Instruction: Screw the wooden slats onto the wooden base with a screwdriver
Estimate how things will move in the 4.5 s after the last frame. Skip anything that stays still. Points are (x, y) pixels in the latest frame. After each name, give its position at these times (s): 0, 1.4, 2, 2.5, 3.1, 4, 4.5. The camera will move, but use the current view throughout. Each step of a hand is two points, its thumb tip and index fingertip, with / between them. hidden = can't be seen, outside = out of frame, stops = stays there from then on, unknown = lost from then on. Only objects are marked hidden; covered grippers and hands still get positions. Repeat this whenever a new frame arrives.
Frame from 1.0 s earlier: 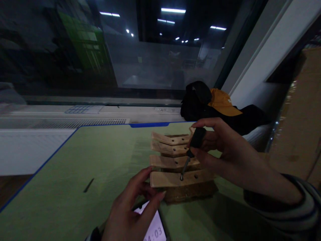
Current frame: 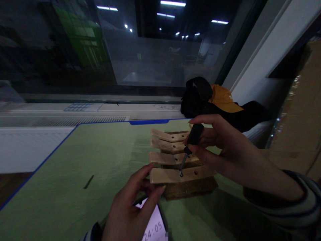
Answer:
black-handled screwdriver: (192, 143) (190, 148) stops
left hand: (157, 186)/(152, 167) (155, 184)/(151, 167) (156, 182)/(153, 167) (156, 182)/(151, 166) (178, 164)/(179, 159) (187, 162)/(189, 165) (189, 162)/(191, 167)
right hand: (193, 149)/(190, 126) (192, 154)/(186, 130) (191, 156)/(186, 131) (192, 156)/(185, 132) (192, 158)/(182, 135) stops

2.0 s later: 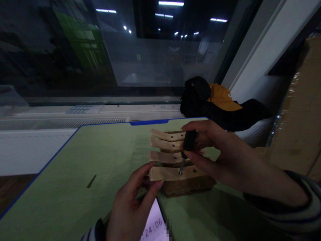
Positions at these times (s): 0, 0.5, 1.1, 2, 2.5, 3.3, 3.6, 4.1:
left hand: (156, 181)/(153, 166) (156, 181)/(151, 165) (176, 162)/(178, 158) (186, 160)/(188, 163) (187, 160)/(190, 165) stops
right hand: (188, 154)/(183, 130) (190, 154)/(182, 131) (190, 156)/(180, 134) (190, 155)/(182, 133) (190, 156)/(181, 134) (190, 156)/(181, 135) stops

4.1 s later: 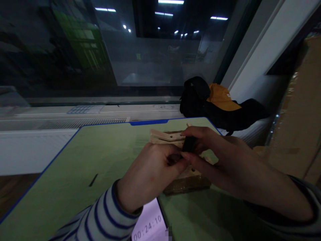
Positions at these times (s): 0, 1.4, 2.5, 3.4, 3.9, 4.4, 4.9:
left hand: (185, 160)/(187, 166) (186, 161)/(187, 166) (187, 161)/(185, 171) (184, 162)/(183, 173) (186, 162)/(187, 169) (184, 162)/(187, 170) (187, 162)/(189, 168)
right hand: (189, 156)/(180, 137) (192, 154)/(181, 136) (189, 156)/(181, 137) (191, 157)/(177, 135) (189, 157)/(179, 136) (187, 156)/(176, 134) (191, 157)/(175, 133)

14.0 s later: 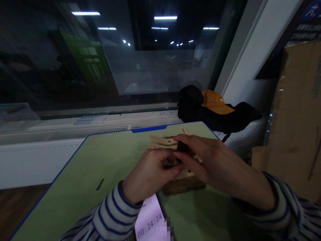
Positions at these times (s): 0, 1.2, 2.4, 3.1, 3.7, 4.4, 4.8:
left hand: (180, 164)/(181, 168) (175, 177)/(183, 171) (170, 177)/(174, 181) (169, 176)/(172, 181) (176, 165)/(180, 166) (176, 163)/(179, 168) (177, 164)/(179, 168)

